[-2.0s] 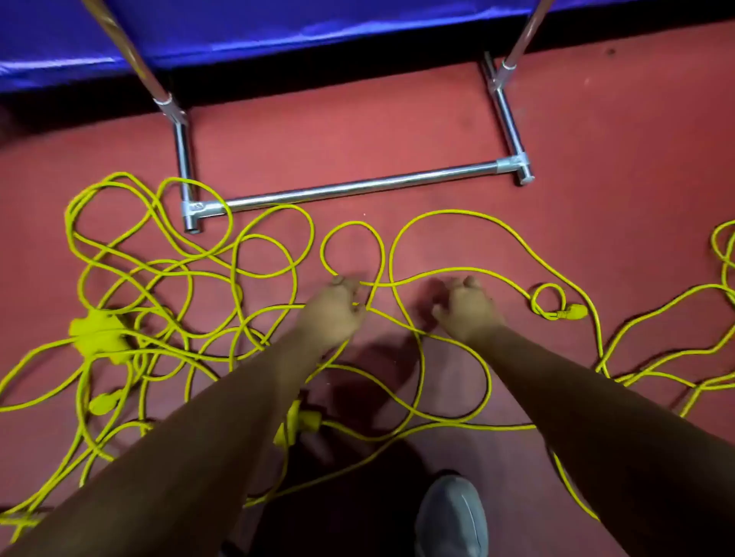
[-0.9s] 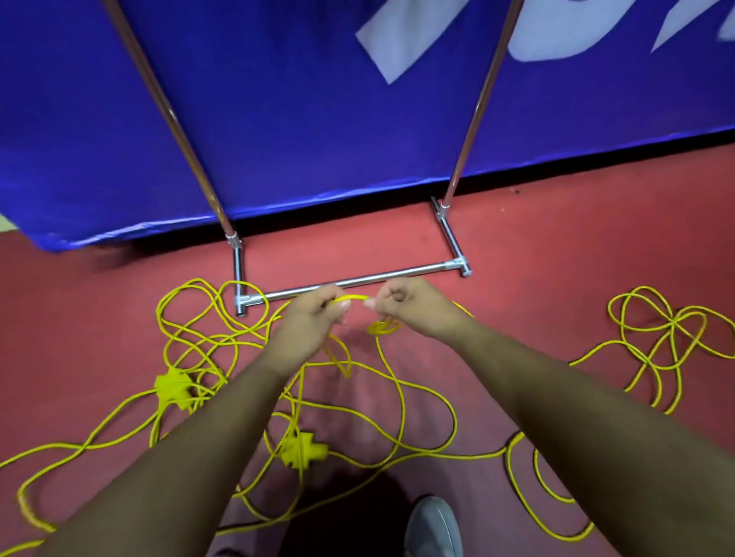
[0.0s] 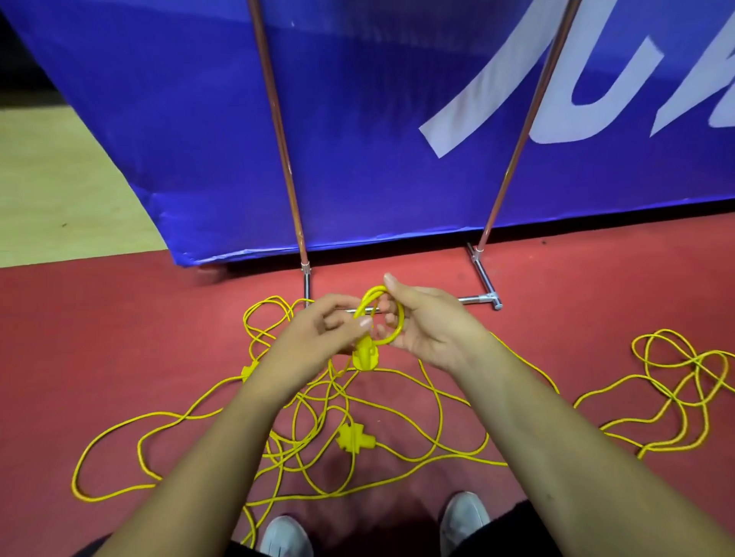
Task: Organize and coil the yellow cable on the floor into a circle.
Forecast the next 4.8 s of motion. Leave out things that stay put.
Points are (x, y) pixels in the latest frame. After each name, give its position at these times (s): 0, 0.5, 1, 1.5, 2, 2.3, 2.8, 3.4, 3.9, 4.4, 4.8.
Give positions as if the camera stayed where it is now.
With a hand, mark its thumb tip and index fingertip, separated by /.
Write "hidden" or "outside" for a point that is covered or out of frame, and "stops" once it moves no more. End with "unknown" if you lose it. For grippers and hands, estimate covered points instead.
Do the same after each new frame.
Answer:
yellow extension cable: (370, 322) (332, 293) (341, 287) (338, 292) (342, 292) (337, 290) (332, 288) (333, 300) (305, 260) (310, 363) (314, 321)
left hand: (372, 322)/(369, 312) (320, 276)/(335, 268) (316, 284)/(330, 262) (324, 307)/(328, 278) (338, 309)/(324, 280) (334, 295)/(324, 275) (335, 297)/(336, 262) (329, 303)/(340, 317) (266, 282)/(273, 274) (281, 291)/(298, 306) (305, 284)/(314, 301)
right hand: (377, 280)/(375, 297) (364, 272)/(349, 282) (370, 267)/(360, 273) (359, 273)/(365, 281) (360, 275)/(367, 277) (360, 282)/(366, 286) (345, 295)/(344, 292) (390, 271)/(386, 277) (403, 309)/(403, 317) (369, 348)/(382, 355) (349, 287)/(363, 300)

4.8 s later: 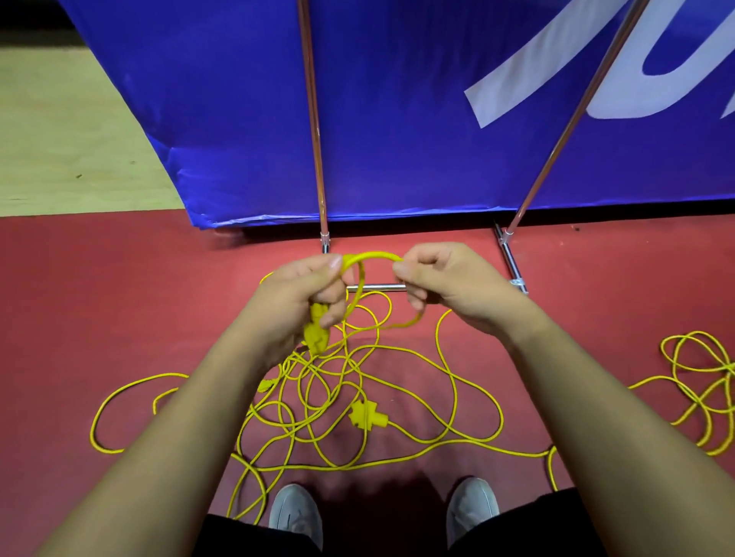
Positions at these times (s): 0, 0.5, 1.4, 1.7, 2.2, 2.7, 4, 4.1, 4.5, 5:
yellow extension cable: (350, 304) (342, 327) (336, 330) (328, 327) (334, 338) (339, 343) (297, 324) (291, 323) (262, 322) (267, 321)
left hand: (345, 263)/(355, 283) (359, 297)/(366, 318) (315, 264)/(321, 284) (310, 276)/(323, 302) (324, 262)/(315, 292) (331, 268)/(325, 298) (286, 256)/(298, 268) (277, 254)/(290, 264) (285, 278)/(303, 293) (269, 270)/(282, 282)
right hand: (392, 270)/(407, 285) (369, 305)/(376, 311) (389, 296)/(397, 305) (415, 259)/(406, 265) (391, 275)/(387, 290) (392, 285)/(396, 287) (354, 281)/(361, 292) (360, 284)/(361, 290) (311, 279)/(315, 281) (382, 253)/(379, 253)

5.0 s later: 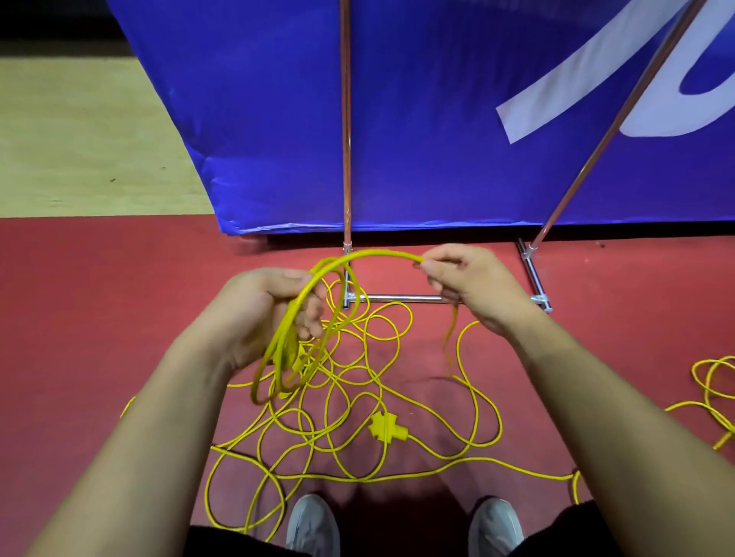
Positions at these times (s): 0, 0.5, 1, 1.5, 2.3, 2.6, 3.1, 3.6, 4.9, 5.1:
yellow extension cable: (310, 333) (344, 354) (371, 359) (388, 345) (348, 317) (348, 324) (341, 327) (353, 348) (348, 340) (359, 356)
left hand: (316, 284)/(328, 296) (364, 294)/(371, 311) (397, 321)/(380, 324) (403, 325)/(390, 328) (348, 242)/(373, 248) (379, 282)/(380, 299) (371, 281)/(376, 294) (388, 307)/(388, 330) (374, 298)/(390, 320) (407, 306)/(404, 340)
right hand: (422, 269)/(419, 269) (375, 304)/(390, 292) (412, 307)/(426, 314) (446, 268)/(458, 279) (439, 300)/(448, 304) (410, 352)/(415, 359) (445, 280)/(453, 279) (394, 317)/(403, 318) (425, 289)/(434, 289) (399, 303)/(410, 300)

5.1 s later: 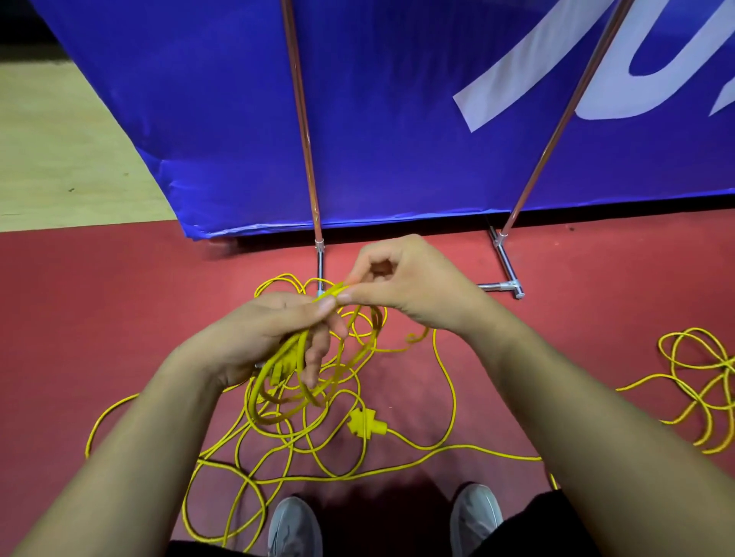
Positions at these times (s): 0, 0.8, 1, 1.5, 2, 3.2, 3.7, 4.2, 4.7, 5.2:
yellow extension cable: (299, 356) (297, 321) (296, 310) (289, 317) (280, 319) (286, 340) (300, 354) (314, 365) (309, 332) (260, 305)
left hand: (339, 302)/(346, 336) (289, 269)/(303, 273) (276, 250)/(291, 261) (319, 288)/(326, 299) (304, 285)/(318, 293) (307, 282)/(325, 311) (316, 281)/(323, 310) (341, 292)/(353, 319) (287, 245)/(286, 275) (259, 236)/(269, 264)
right hand: (341, 299)/(353, 296) (406, 303)/(412, 306) (405, 327)/(412, 327) (346, 322)/(350, 330) (400, 266)/(404, 265) (371, 277)/(372, 286) (377, 298)/(384, 305) (370, 270)/(363, 274) (397, 316)/(406, 321) (388, 295)/(394, 301)

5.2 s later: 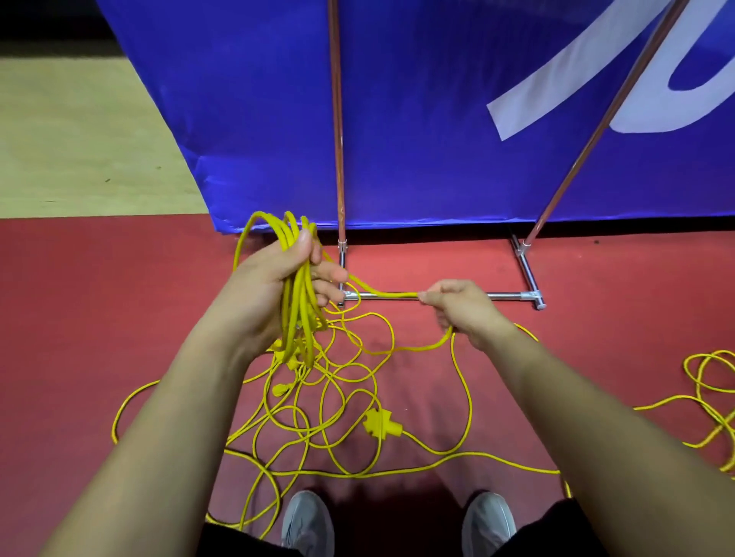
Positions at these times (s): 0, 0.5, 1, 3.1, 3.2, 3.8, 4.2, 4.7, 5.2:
yellow extension cable: (301, 299) (350, 328) (345, 342) (331, 326) (328, 325) (333, 328) (323, 317) (336, 335) (323, 336)
left hand: (312, 233)/(319, 260) (358, 262)/(371, 289) (372, 292)/(390, 320) unknown
right hand: (418, 297)/(425, 303) (405, 281)/(415, 288) (408, 273)/(413, 279) (445, 304)/(453, 309) (444, 317)/(451, 318) (388, 320)/(399, 331) (432, 291)/(432, 293) (383, 290)/(387, 295) (409, 285)/(417, 285)

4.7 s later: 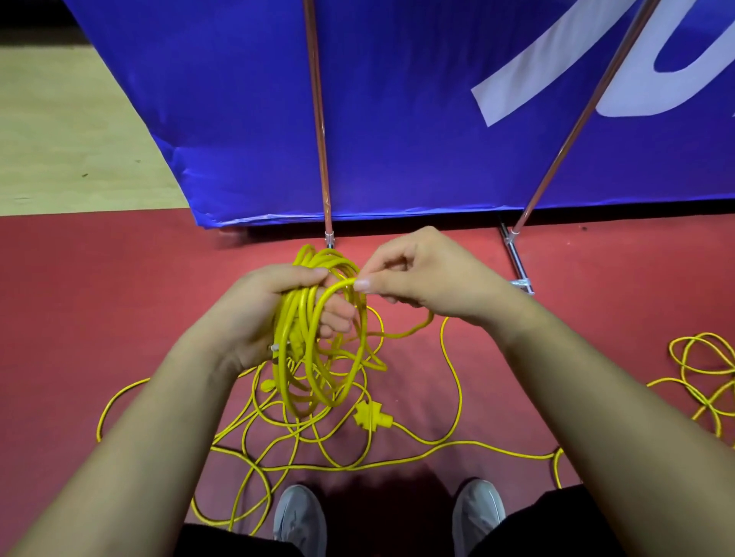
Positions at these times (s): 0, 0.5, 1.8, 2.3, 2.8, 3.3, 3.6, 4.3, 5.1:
yellow extension cable: (310, 331) (299, 332) (325, 324) (287, 289) (299, 325) (295, 333) (314, 342) (296, 338) (311, 352)
left hand: (330, 277)/(345, 300) (325, 280)/(341, 302) (323, 260)/(314, 282) (277, 220)/(293, 236) (345, 292)/(345, 307) (329, 285)/(332, 307) (339, 292)/(355, 312) (323, 283)/(336, 300) (350, 304)/(348, 319)
right hand: (358, 282)/(364, 288) (389, 277)/(396, 276) (394, 274)/(399, 280) (418, 303)/(423, 304) (359, 310)/(356, 313) (409, 266)/(414, 269) (352, 289)/(358, 295) (383, 271)/(389, 275) (373, 291)/(370, 293)

